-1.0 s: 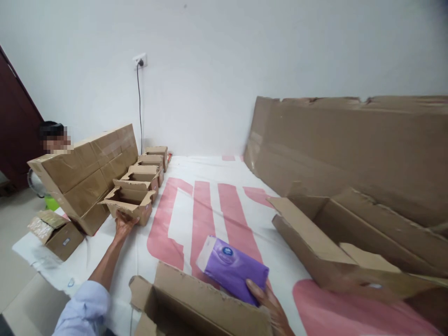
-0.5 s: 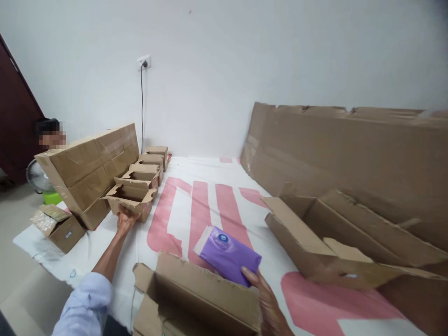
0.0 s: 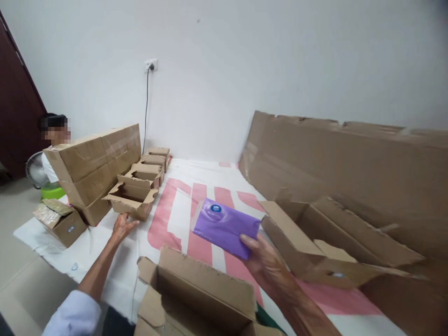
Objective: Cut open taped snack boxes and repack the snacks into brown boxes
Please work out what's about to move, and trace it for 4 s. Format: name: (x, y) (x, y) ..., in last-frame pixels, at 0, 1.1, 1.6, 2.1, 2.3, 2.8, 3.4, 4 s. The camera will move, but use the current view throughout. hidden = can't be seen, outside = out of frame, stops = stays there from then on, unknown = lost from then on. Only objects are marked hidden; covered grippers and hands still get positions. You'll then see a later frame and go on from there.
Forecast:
purple snack pack: (225, 229) (123, 220) (125, 216) stops
empty open brown box: (199, 299) (199, 299) (199, 299) (197, 299) (196, 299) (197, 285) (167, 258) (169, 246)
taped snack box: (61, 223) (61, 223) (61, 223) (61, 223) (61, 223) (82, 238) stops

